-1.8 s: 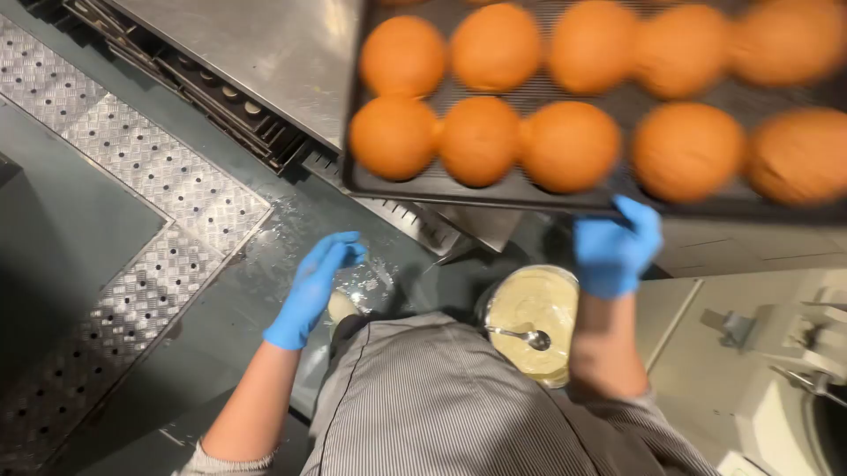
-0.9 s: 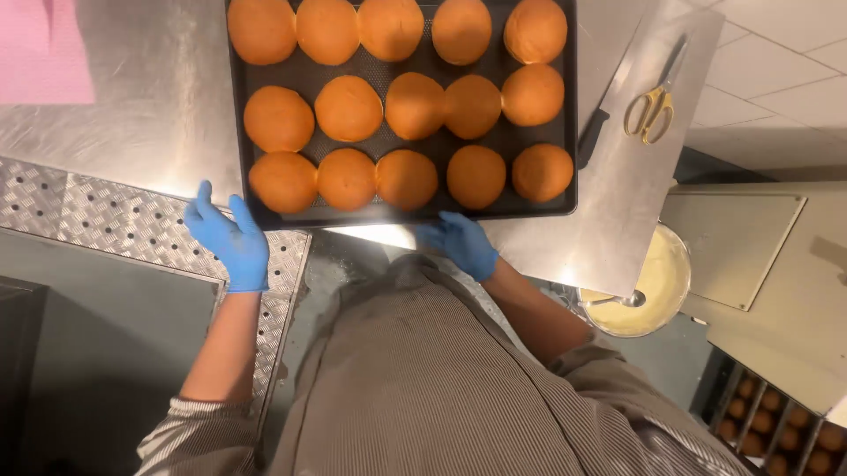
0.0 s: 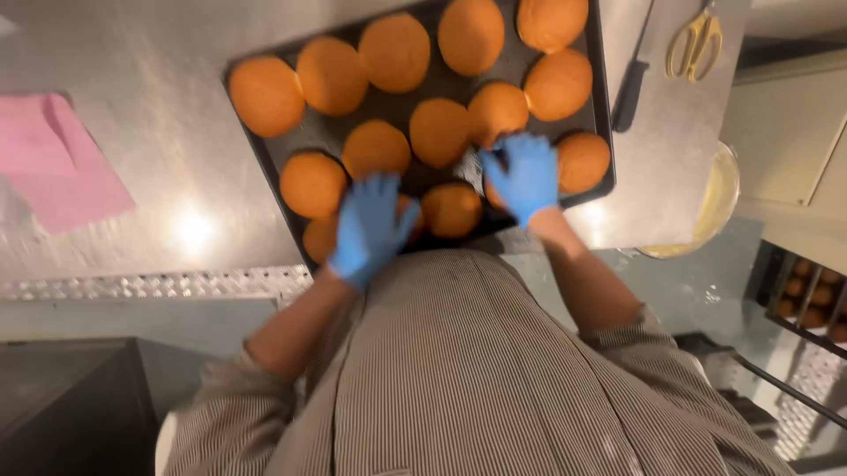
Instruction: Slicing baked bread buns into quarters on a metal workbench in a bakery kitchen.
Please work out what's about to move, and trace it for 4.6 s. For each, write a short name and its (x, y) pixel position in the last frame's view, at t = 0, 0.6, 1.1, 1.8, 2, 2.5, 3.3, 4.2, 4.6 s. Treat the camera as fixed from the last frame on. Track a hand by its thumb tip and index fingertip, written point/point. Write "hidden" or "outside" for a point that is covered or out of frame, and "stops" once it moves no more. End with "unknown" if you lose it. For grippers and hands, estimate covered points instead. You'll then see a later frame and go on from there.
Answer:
black baking tray: (423, 132) (423, 132) (423, 132) (423, 132) (423, 132) (423, 132) (406, 75) (392, 97) (392, 97)
round baked bun: (322, 238) (322, 238) (322, 238) (322, 238) (322, 238) (322, 238) (322, 238) (285, 212) (216, 191)
round baked bun: (266, 95) (266, 95) (266, 95) (266, 95) (266, 95) (195, 40) (234, 45) stops
round baked bun: (331, 75) (331, 75) (331, 75) (331, 75) (247, 12) (273, 37) (303, 47) stops
round baked bun: (394, 53) (394, 53) (394, 53) (365, 47) (372, 61) stops
round baked bun: (471, 34) (471, 34) (471, 34) (430, 31) (421, 54) (434, 9) stops
round baked bun: (552, 17) (552, 17) (526, 12) (507, 20) stops
round baked bun: (439, 132) (436, 126) (398, 135) stops
round baked bun: (498, 112) (498, 112) (468, 109) (454, 75) stops
round baked bun: (559, 85) (534, 78) (521, 79) stops
round baked bun: (394, 218) (338, 208) (338, 208) (338, 208) (338, 208) (338, 208) (338, 208) (338, 208) (353, 185)
round baked bun: (510, 185) (472, 190) (472, 190) (472, 190) (472, 190) (472, 190) (472, 190) (475, 164) (479, 146)
left hand: (415, 207)/(395, 179) (462, 134)/(430, 118) (478, 117)/(455, 97) (399, 51)/(375, 38) (328, 27)/(296, 3) (281, 38)/(256, 40) (278, 205)/(263, 195) (274, 232)/(280, 234) (240, 228)/(238, 222)
right hand: (481, 155)/(500, 152) (533, 57)/(549, 41) (535, 38)/(555, 36) (420, 24)/(435, 5) (417, 55)/(432, 33) (298, 63)/(316, 42) (543, 159)/(563, 146) (436, 201)/(434, 162) (363, 216)/(354, 205)

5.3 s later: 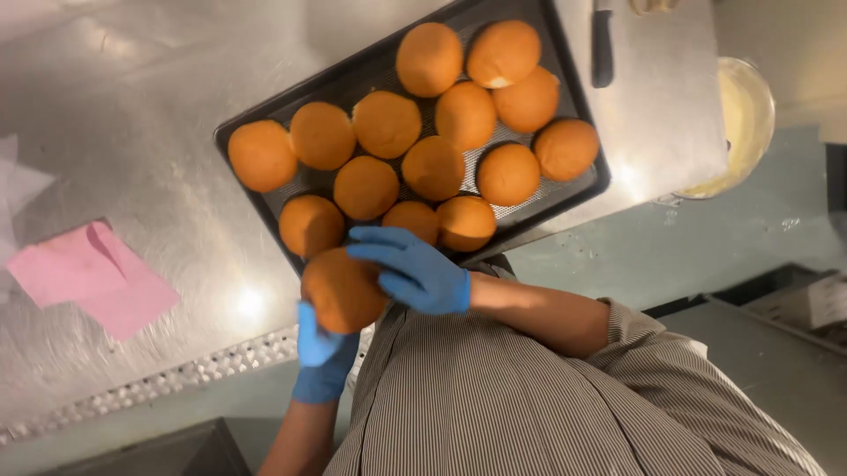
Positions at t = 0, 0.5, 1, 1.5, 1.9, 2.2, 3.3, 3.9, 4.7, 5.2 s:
black-handled bread knife: (602, 26) (602, 26) (598, 18) (537, 113) (357, 184) (272, 189) (451, 262) (510, 266) (467, 277) (489, 300)
round baked bun: (344, 290) (433, 252) (400, 262) (385, 357) (259, 383) (255, 396) (454, 290) (516, 296) (494, 321) (468, 307)
round baked bun: (311, 225) (311, 225) (311, 225) (311, 225) (311, 225) (318, 242) (507, 229) stops
left hand: (313, 302)/(331, 272) (384, 252)/(402, 198) (347, 289)/(378, 237) (335, 385)/(352, 303) (196, 420)/(226, 328) (203, 429)/(229, 354) (390, 295)/(443, 221) (467, 301)/(516, 234) (427, 334)/(477, 250) (393, 292)/(457, 237)
right hand: (385, 279)/(357, 250) (584, 85)/(594, 67) (579, 68)/(590, 38) (584, 218)/(580, 215) (389, 249)/(398, 245) (320, 225)/(325, 191) (521, 329)/(532, 320) (554, 338)/(576, 345) (542, 352)/(558, 350) (576, 385)/(588, 377)

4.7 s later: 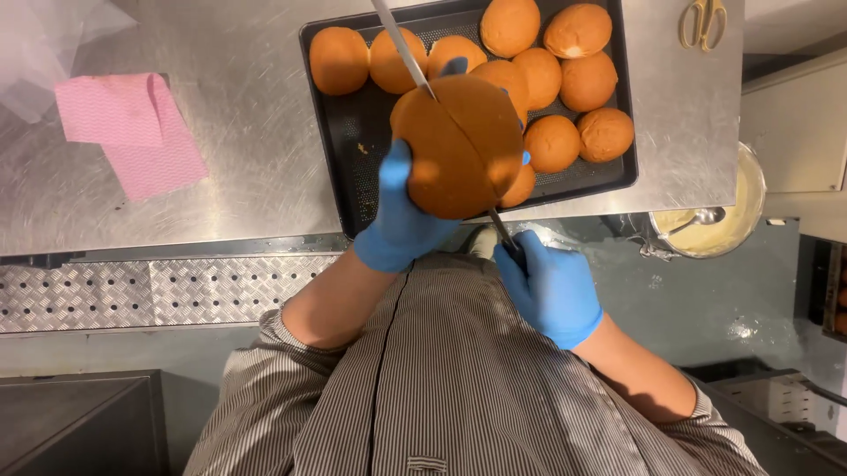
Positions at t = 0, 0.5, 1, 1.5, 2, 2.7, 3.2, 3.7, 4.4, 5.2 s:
black-handled bread knife: (447, 126) (462, 135) (448, 138) (449, 145) (428, 136) (460, 128) (461, 122) (433, 125) (597, 121) (695, 120)
round baked bun: (459, 145) (432, 149) (434, 153) (452, 147) (451, 155) (426, 147) (456, 150) (431, 135) (375, 179) (368, 169)
round baked bun: (339, 59) (339, 59) (339, 59) (339, 59) (339, 59) (339, 59) (339, 59) (339, 59) (339, 59) (314, 52)
left hand: (391, 143)/(466, 104) (373, 113)/(450, 92) (388, 132)/(449, 90) (373, 128)/(433, 96) (345, 138)/(422, 84) (388, 121)/(439, 78) (414, 145)/(454, 118) (374, 119)/(445, 97) (358, 153)/(332, 129) (271, 60)/(290, 53)
right hand: (500, 253)/(516, 256) (523, 279)/(537, 272) (507, 268)/(527, 272) (509, 275)/(527, 273) (506, 257)/(528, 255) (509, 263)/(518, 261) (501, 255)/(510, 254) (495, 255)/(507, 255) (591, 234)/(560, 244) (620, 255)/(596, 252)

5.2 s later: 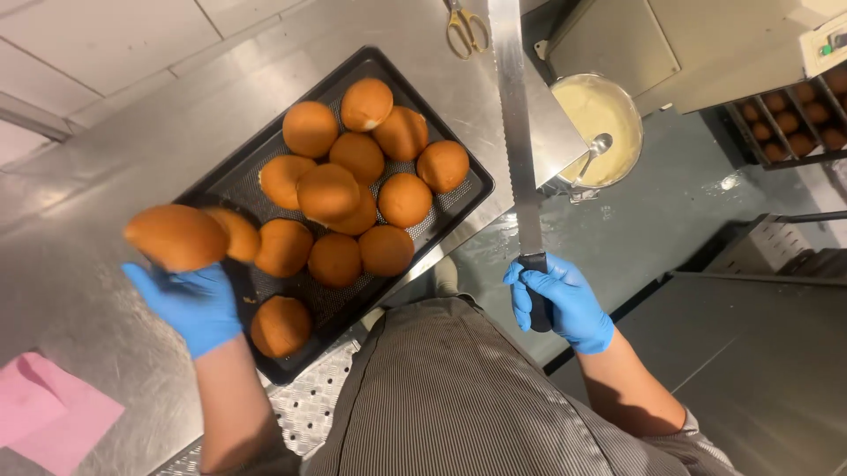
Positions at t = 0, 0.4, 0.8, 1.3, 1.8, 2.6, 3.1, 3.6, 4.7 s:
black-handled bread knife: (517, 132) (445, 132) (504, 121) (224, 148) (217, 137) (451, 121) (340, 186) (338, 197) (324, 243)
round baked bun: (176, 238) (248, 163) (160, 165) (172, 336) (174, 395) (322, 204) (336, 219) (346, 232) (297, 272)
round baked bun: (233, 235) (233, 235) (233, 235) (233, 235) (229, 202) (413, 174) stops
left hand: (143, 264)/(159, 245) (284, 174)/(223, 139) (177, 178)/(170, 160) (111, 389)/(184, 291) (126, 451)/(197, 348) (273, 200)/(312, 160) (280, 211)/(331, 169) (303, 232)/(338, 192) (242, 265)/(293, 216)
right hand: (527, 271)/(508, 277) (470, 223)/(459, 230) (509, 217)/(501, 232) (267, 203)/(282, 201) (248, 195)/(268, 172) (471, 205)/(460, 207) (439, 276)/(434, 260) (444, 290)/(446, 279) (458, 325)/(463, 316)

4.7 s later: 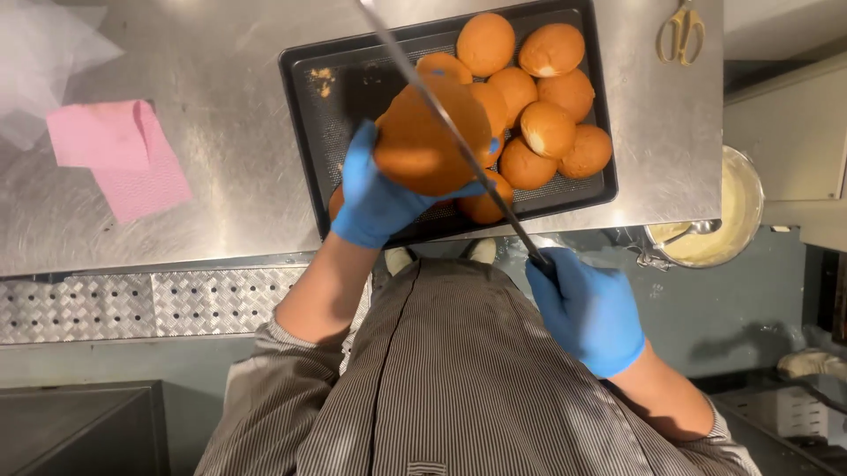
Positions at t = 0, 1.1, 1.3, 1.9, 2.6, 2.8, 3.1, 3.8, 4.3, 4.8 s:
black-handled bread knife: (453, 132) (433, 131) (422, 167) (452, 111) (436, 119) (412, 120) (398, 119) (548, 130) (495, 129) (528, 121)
round baked bun: (431, 135) (465, 161) (440, 168) (451, 149) (447, 147) (414, 132) (417, 145) (331, 82) stops
round baked bun: (390, 123) (390, 123) (390, 123) (390, 123) (390, 123) (390, 123) (390, 123) (390, 123) (416, 136) (449, 121)
left hand: (372, 113)/(439, 94) (410, 157)/(459, 139) (382, 126)/(448, 121) (409, 139)/(448, 106) (401, 139)/(449, 112) (361, 121)/(432, 101) (385, 133)/(411, 117) (400, 120)/(376, 80) (410, 132)/(391, 117) (455, 114)/(435, 82)
right hand: (529, 270)/(538, 265) (511, 255)/(523, 253) (530, 264)/(548, 257) (503, 252)/(508, 244) (494, 258)/(503, 252) (490, 254)/(503, 252) (473, 230)/(480, 221) (570, 246)/(567, 244) (525, 231)/(524, 238) (541, 231)/(534, 230)

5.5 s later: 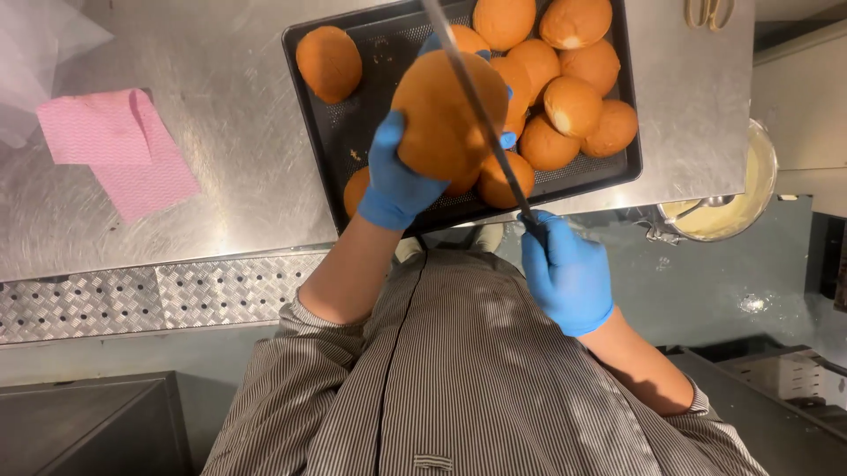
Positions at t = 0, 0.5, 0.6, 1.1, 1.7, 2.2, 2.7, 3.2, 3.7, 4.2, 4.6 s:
black-handled bread knife: (476, 106) (460, 112) (472, 116) (460, 105) (461, 128) (469, 109) (467, 150) (463, 164) (488, 82) (486, 94) (458, 97)
round baked bun: (449, 115) (424, 127) (459, 141) (547, 145) hidden hidden hidden hidden hidden (454, 211) (420, 178)
left hand: (391, 111)/(451, 76) (412, 123)/(462, 94) (432, 151)/(488, 109) (456, 166)/(493, 107) (370, 96)/(451, 89) (425, 117)/(480, 90) (381, 110)/(467, 82) (386, 117)/(455, 105) (411, 98)/(457, 49) (444, 138)/(489, 96) (430, 128)/(475, 102)
right hand: (532, 239)/(531, 222) (524, 260)/(529, 245) (526, 265)/(533, 251) (510, 236)/(518, 230) (553, 269)/(558, 253) (531, 252)/(544, 253) (531, 278)/(539, 263) (564, 266)/(579, 255) (539, 245)/(547, 239) (530, 238)/(544, 242) (512, 234)/(524, 236)

